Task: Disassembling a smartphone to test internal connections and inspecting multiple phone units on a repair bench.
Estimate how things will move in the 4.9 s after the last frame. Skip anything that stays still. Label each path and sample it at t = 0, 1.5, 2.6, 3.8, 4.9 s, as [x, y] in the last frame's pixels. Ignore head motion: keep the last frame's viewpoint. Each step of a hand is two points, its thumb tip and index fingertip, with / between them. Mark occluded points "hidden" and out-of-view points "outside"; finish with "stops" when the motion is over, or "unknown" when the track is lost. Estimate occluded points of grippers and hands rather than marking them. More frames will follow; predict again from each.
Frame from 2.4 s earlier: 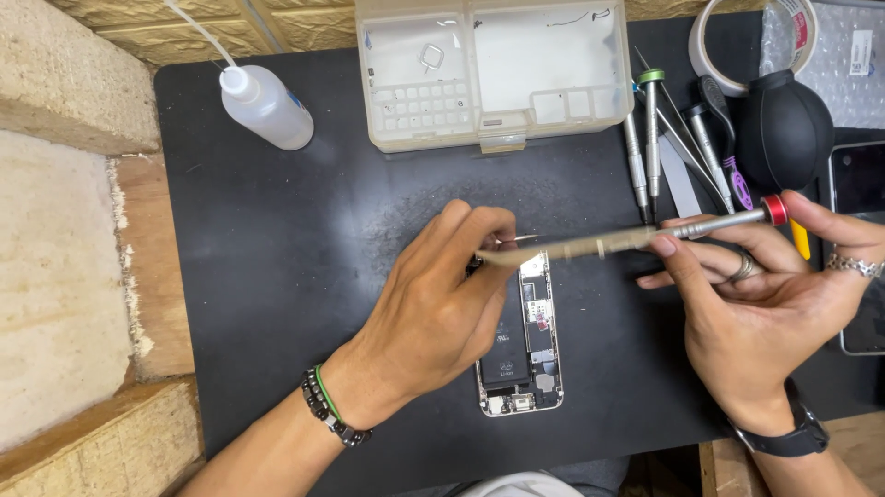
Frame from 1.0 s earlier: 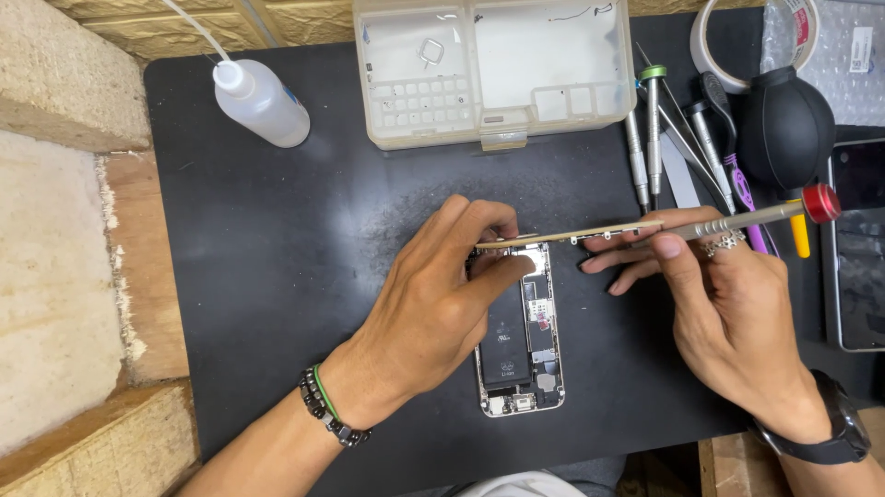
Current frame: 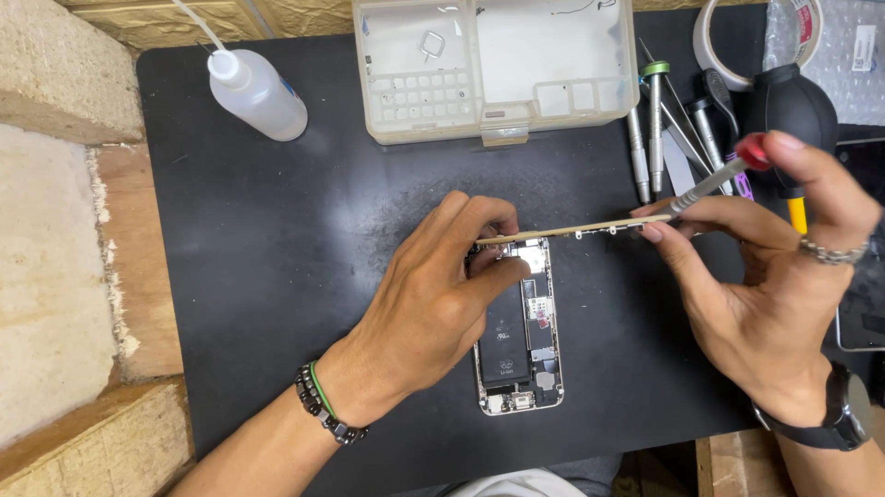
red-capped silver screwdriver: [691, 196] [710, 208] [649, 195] [686, 193] [683, 264]
left hand: [485, 243]/[516, 264] [485, 240]/[513, 269] [490, 241]/[509, 267] [503, 244]/[525, 248] [497, 244]/[525, 249]
right hand: [657, 223]/[714, 193] [651, 220]/[802, 166] [620, 217]/[723, 153] [646, 211]/[782, 158] [617, 263]/[606, 246]

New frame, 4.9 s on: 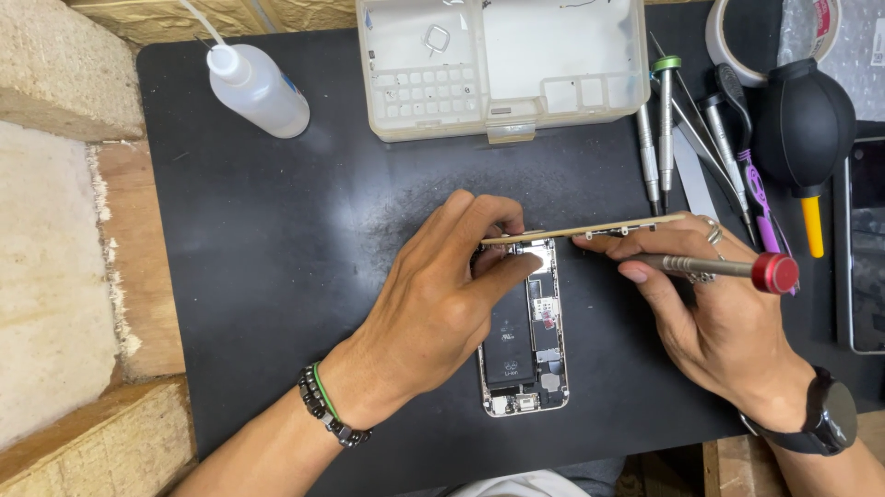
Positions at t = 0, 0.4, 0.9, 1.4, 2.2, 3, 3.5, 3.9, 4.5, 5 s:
red-capped silver screwdriver: [694, 265] [703, 254] [718, 219] [757, 208] [761, 225] [736, 203] [737, 201] [749, 216] [674, 199] [667, 196]
left hand: [503, 244]/[532, 250] [500, 242]/[532, 250] [503, 247]/[532, 251] [506, 246]/[531, 252] [528, 252]/[531, 254] [518, 246]/[544, 258] [513, 240]/[535, 259] [504, 239]/[512, 274] [489, 244]/[504, 273] [487, 240]/[504, 276]
right hand: [626, 264]/[615, 246] [639, 253]/[622, 254] [658, 232]/[631, 234] [703, 218]/[676, 227] [690, 232]/[725, 246] [684, 213]/[837, 162] [684, 213]/[836, 166] [683, 222]/[866, 163] [636, 219]/[762, 154] [638, 216]/[751, 151]

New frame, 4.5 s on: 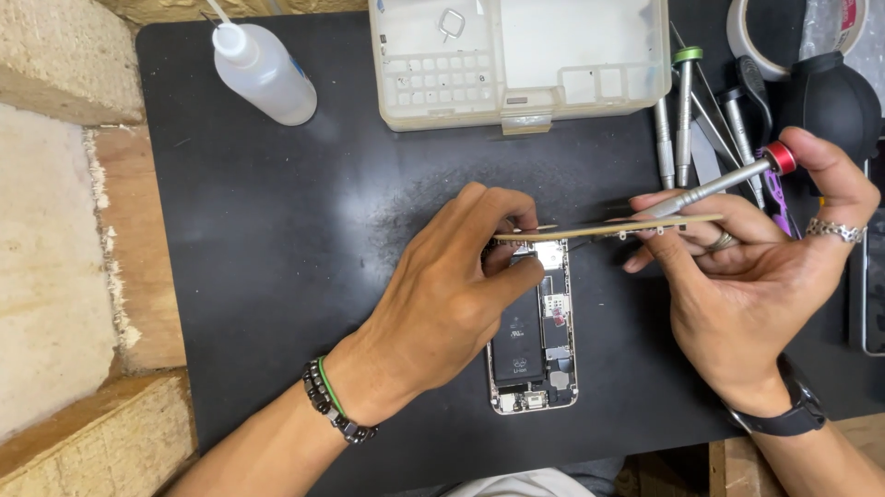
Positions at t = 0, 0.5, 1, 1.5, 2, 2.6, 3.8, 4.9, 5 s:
red-capped silver screwdriver: [691, 196] [684, 193] [679, 192] [680, 191] [691, 197] [708, 198] [664, 241] [652, 279] [653, 274]
left hand: [499, 239]/[515, 269] [498, 235]/[515, 272] [497, 234]/[515, 273] [498, 234]/[514, 272] [546, 245]/[541, 243] [555, 254]/[533, 240] [544, 249]/[532, 246] [477, 241]/[506, 276] [472, 240]/[499, 279]
right hand: [650, 216]/[787, 150] [652, 213]/[776, 147] [648, 210]/[764, 145] [649, 210]/[763, 145] [646, 216]/[777, 159] [655, 219]/[801, 163] [622, 229]/[757, 225] [610, 279]/[685, 279] [607, 275]/[690, 278]

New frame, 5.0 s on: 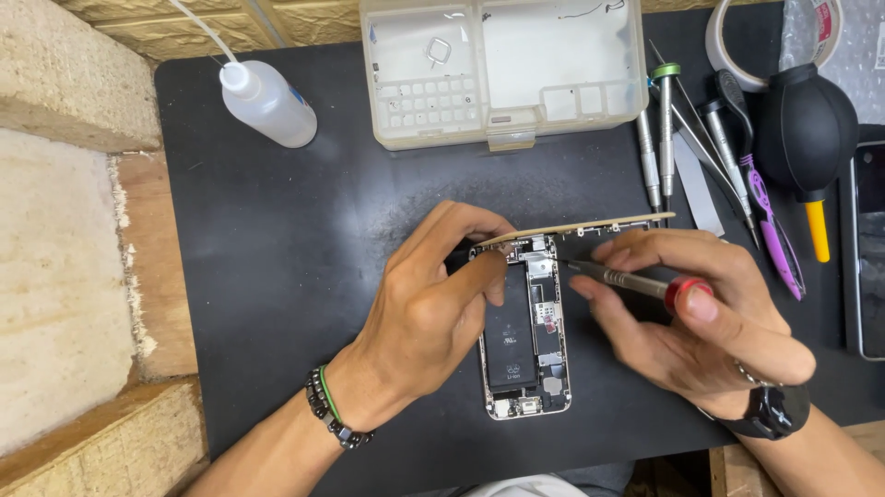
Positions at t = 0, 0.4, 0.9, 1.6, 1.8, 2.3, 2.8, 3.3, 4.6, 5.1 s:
white smartphone: [527, 302] [526, 300] [524, 298] [523, 294] [522, 295] [526, 294] [544, 307] [549, 306] [545, 339] [539, 340]
red-capped silver screwdriver: [633, 282] [634, 280] [645, 278] [636, 287] [634, 294] [763, 224] [799, 200] [727, 216] [745, 348] [718, 364]
left hand: [462, 253]/[486, 289] [487, 242]/[469, 296] [498, 243]/[468, 234] [498, 241]/[500, 223] [498, 240]/[500, 225] [501, 239]/[498, 231] [490, 246]/[516, 236] [483, 255]/[519, 254] [458, 278]/[512, 279] [457, 280]/[510, 288]
right hand: [593, 283]/[664, 285] [610, 282]/[641, 276] [602, 270]/[699, 260] [597, 282]/[685, 277] [601, 287]/[659, 286] [722, 222]/outside [767, 204]/outside [720, 233]/[760, 189] [620, 306]/[617, 301] [609, 306]/[611, 319]

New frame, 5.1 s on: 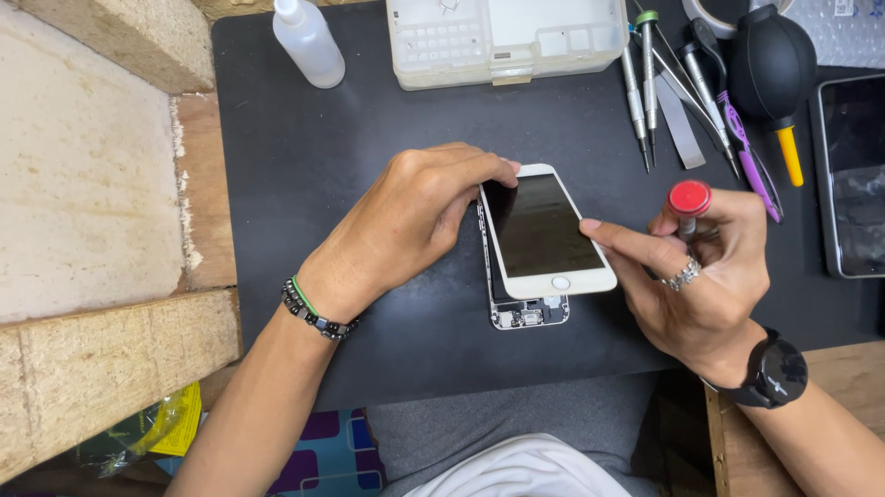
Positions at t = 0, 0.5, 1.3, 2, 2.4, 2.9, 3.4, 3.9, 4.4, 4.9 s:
white smartphone: [538, 239] [536, 243] [544, 226] [545, 222] [542, 222] [543, 229] [533, 245] stops
red-capped silver screwdriver: [687, 225] [666, 252] [698, 191] [717, 209] [705, 219] [705, 219] [705, 219] [680, 247] [689, 126] [672, 91]
left hand: [465, 182]/[511, 185] [460, 202]/[514, 185] [483, 199]/[517, 176] [485, 194]/[516, 174] [485, 194]/[517, 172] [484, 199]/[517, 178] [454, 208]/[515, 182] [442, 218]/[515, 181] stops
right hand: [601, 215]/[601, 219] [595, 235]/[593, 236] [699, 217]/[696, 201] [716, 211]/[708, 191] [705, 206]/[730, 183] [658, 207]/[699, 173] [597, 286]/[594, 266] [652, 236]/[667, 216] [693, 134]/[704, 132] [673, 96]/[695, 92]

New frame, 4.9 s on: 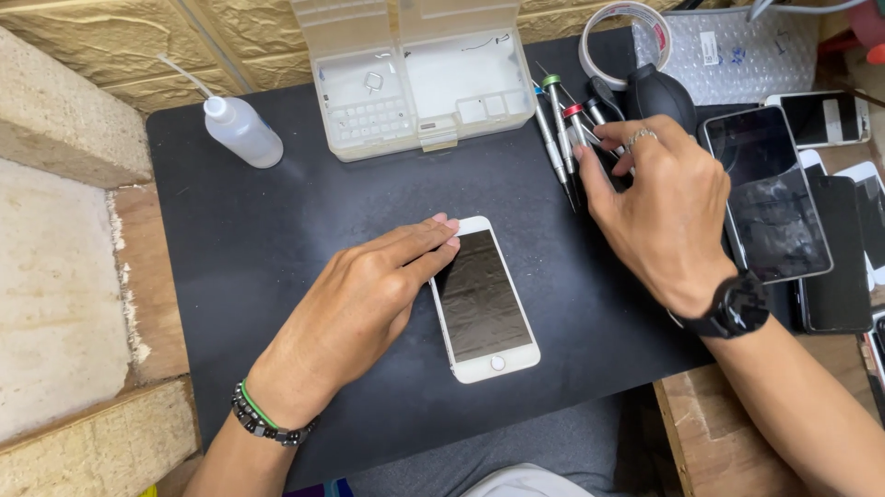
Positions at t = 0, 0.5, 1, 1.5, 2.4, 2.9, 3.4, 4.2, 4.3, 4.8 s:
white smartphone: [480, 297] [478, 296] [474, 297] [469, 297] [468, 296] [470, 295] [470, 296] [475, 300] [470, 281] [442, 181]
red-capped silver screwdriver: [582, 142] [589, 162] stops
left hand: [395, 277]/[456, 245] [390, 283]/[455, 244] [377, 300]/[455, 242] [385, 287]/[454, 247] [390, 279]/[452, 246] [470, 358]/[452, 254] [473, 355]/[470, 219] [486, 352]/[485, 234] [485, 318]/[467, 217] [421, 200]/[375, 164]
right hand: [583, 148]/[601, 142] [533, 383]/[524, 356] [532, 360]/[517, 356] [522, 361]/[504, 353] [520, 356]/[499, 350] [506, 362]/[499, 351] [495, 369]/[506, 335] [501, 372]/[511, 288] [507, 352]/[509, 272] [493, 213]/[496, 205]

